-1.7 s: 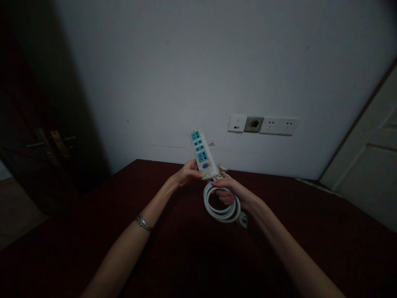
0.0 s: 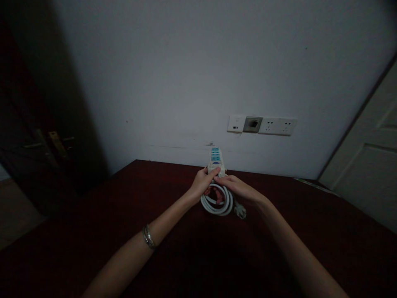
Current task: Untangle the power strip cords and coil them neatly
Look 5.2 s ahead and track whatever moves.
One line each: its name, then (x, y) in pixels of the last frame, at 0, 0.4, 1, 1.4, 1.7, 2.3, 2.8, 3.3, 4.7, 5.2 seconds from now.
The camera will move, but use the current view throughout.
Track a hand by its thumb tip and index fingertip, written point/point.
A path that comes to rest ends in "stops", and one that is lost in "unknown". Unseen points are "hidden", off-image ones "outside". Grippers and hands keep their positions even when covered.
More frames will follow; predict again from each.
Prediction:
white power strip with blue sockets and gray cord: (216, 160) (214, 158) (212, 152) (209, 154) (214, 153) (236, 142) (234, 143) (238, 143) (227, 146) (228, 144)
left hand: (219, 168)/(219, 175) (219, 168)/(222, 176) (215, 170)/(214, 162) (219, 174)/(217, 165) (218, 174)/(219, 165) (218, 178)/(217, 182) (219, 170)/(214, 177) (214, 169)/(210, 179) (220, 175)/(225, 188) (222, 178)/(222, 183)
right hand: (213, 178)/(216, 194) (213, 183)/(213, 195) (213, 180)/(215, 181) (219, 167)/(215, 181) (216, 170)/(211, 175) (234, 158)/(227, 176) (232, 160)/(225, 174) (237, 158)/(228, 171) (235, 159)/(229, 172) (231, 161)/(228, 169)

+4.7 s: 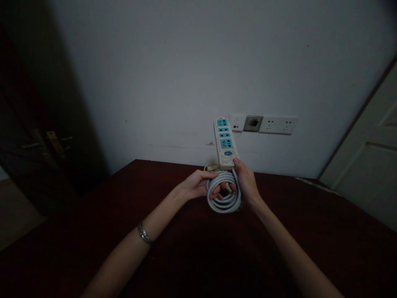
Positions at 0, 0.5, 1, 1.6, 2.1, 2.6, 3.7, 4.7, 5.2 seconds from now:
white power strip with blue sockets and gray cord: (226, 145) (227, 143) (230, 146) (232, 146) (230, 147) (227, 150) (216, 156) (209, 157) (211, 154)
left hand: (219, 174)/(224, 188) (221, 177)/(221, 183) (221, 178)/(218, 178) (213, 177)/(209, 185) (220, 178)/(219, 176) (213, 184)/(219, 179) (213, 181)/(216, 173) (216, 165)/(218, 181) (218, 164)/(219, 176)
right hand: (234, 159)/(228, 172) (230, 160)/(227, 168) (232, 161)/(227, 172) (235, 162)/(229, 175) (233, 162)/(228, 171) (233, 163)/(223, 171) (226, 163)/(222, 179) (217, 170)/(213, 173) (224, 167)/(212, 171)

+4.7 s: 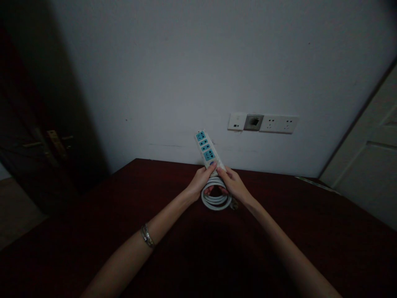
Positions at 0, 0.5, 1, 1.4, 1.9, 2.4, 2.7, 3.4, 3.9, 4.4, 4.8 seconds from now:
white power strip with blue sockets and gray cord: (209, 156) (211, 153) (194, 144) (186, 144) (183, 147) (186, 149) (187, 151) (188, 152) (192, 154) (190, 154) (194, 152)
left hand: (216, 163)/(218, 180) (218, 163)/(219, 175) (198, 149)/(197, 168) (192, 147)/(194, 164) (191, 148)/(195, 165) (195, 150)/(200, 167) (197, 152)/(201, 171) (196, 154)/(198, 172) (198, 155)/(199, 174) (203, 158)/(207, 172) (202, 155)/(206, 173)
right hand: (217, 169)/(213, 171) (224, 166)/(212, 170) (223, 176)/(218, 185) (239, 174)/(226, 168) (215, 189)/(218, 164) (211, 187)/(211, 173) (208, 181)/(212, 170) (206, 187)/(206, 170) (211, 189)/(207, 173) (213, 178)/(214, 172) (216, 178)/(213, 170)

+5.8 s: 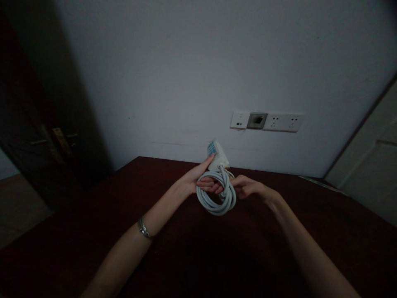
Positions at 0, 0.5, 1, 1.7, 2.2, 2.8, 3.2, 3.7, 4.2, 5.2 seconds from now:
white power strip with blue sockets and gray cord: (216, 154) (214, 147) (213, 141) (216, 152) (216, 155) (238, 147) (226, 152) (246, 142) (250, 150) (246, 162)
left hand: (213, 155)/(208, 177) (218, 156)/(216, 177) (222, 156)/(222, 160) (218, 162)/(218, 174) (221, 164)/(222, 175) (214, 178)/(216, 176) (209, 180)/(210, 179) (218, 175)/(214, 167) (220, 174)/(221, 174) (212, 170)/(212, 172)
right hand: (242, 198)/(220, 197) (226, 190)/(219, 191) (226, 188)/(220, 187) (231, 201)/(211, 188) (218, 172)/(212, 169) (229, 164)/(225, 160) (220, 171)/(219, 163) (233, 161)/(236, 153) (233, 165)/(239, 158) (228, 169)/(229, 167)

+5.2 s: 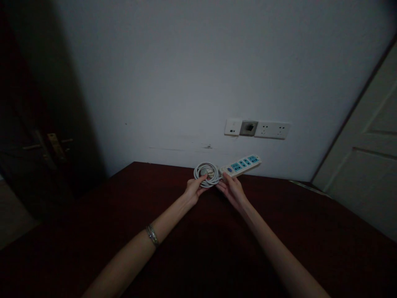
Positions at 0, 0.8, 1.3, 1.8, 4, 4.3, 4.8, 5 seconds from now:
white power strip with blue sockets and gray cord: (239, 167) (286, 180) (292, 183) hidden (284, 187) stops
left hand: (208, 175)/(208, 177) (277, 203)/(283, 205) (305, 213)/(313, 216) (323, 229)/(337, 235) (341, 262)/(344, 251) (322, 258)/(331, 251) (201, 184)/(202, 185) (193, 185)/(195, 186)
right hand: (222, 174)/(224, 172) (280, 187)/(277, 188) (288, 190)/(288, 195) unknown

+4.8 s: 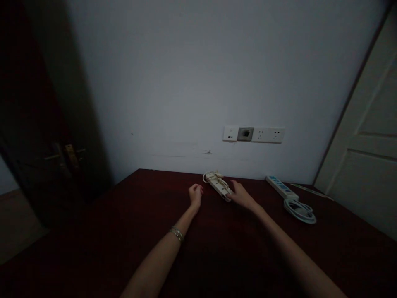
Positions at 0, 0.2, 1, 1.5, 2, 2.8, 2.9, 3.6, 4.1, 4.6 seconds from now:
cream power strip with tangled cord: (219, 186) (219, 186) (220, 184) (219, 177) (220, 182) (205, 176) (206, 176) (209, 178) (214, 184) (215, 188)
left hand: (201, 188)/(203, 189) (194, 189)/(196, 190) (198, 191)/(200, 192) (187, 181)/(187, 180) (184, 163)/(188, 165) (198, 167)/(199, 169) (197, 165)/(200, 168) (210, 171)/(210, 168) (216, 177)/(217, 174) (217, 178)/(217, 176)
right hand: (228, 194)/(231, 180) (223, 195)/(231, 183) (223, 194)/(227, 186) (225, 185)/(225, 180) (232, 181)/(224, 180) (208, 190)/(214, 180) (210, 193)/(213, 178) (229, 167)/(229, 167) (225, 167)/(226, 166) (222, 166)/(225, 162)

